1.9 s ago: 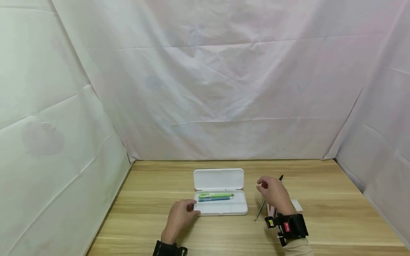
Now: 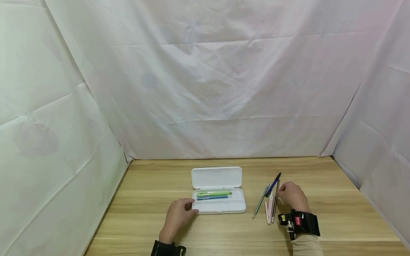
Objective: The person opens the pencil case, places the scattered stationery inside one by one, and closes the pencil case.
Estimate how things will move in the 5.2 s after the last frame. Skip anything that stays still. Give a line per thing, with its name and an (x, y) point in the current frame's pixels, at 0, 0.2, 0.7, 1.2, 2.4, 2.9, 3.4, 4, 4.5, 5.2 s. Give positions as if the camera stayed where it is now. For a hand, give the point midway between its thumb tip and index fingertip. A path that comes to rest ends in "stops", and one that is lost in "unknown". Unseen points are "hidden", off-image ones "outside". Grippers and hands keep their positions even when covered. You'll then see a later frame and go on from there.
black striped pencil: (275, 201) (275, 201) (275, 201) (276, 200) (276, 200) (277, 194) (278, 186) (272, 179) (263, 178) (256, 180)
right hand: (281, 198) (281, 199) (281, 200) (279, 200) (280, 199) (279, 195) (280, 183) (273, 177) (265, 176) (256, 177)

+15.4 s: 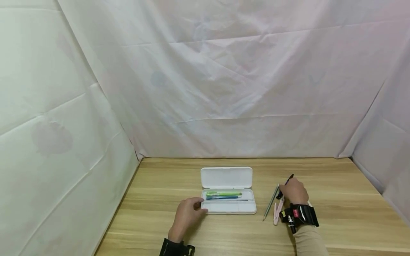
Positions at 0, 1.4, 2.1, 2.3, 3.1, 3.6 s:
dark blue pen with black grip: (284, 186) (278, 173) (277, 166) (274, 166) (259, 169) (248, 173)
right hand: (286, 191) (284, 176) (283, 170) (280, 169) (265, 173) (253, 177)

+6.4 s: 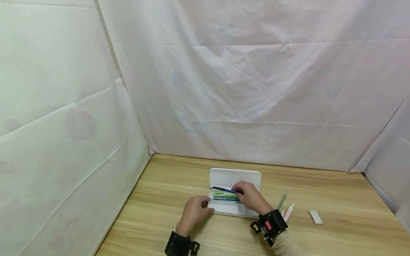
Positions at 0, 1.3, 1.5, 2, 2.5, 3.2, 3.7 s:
right hand: (234, 195) (235, 202) (235, 202) (236, 202) (236, 202) stops

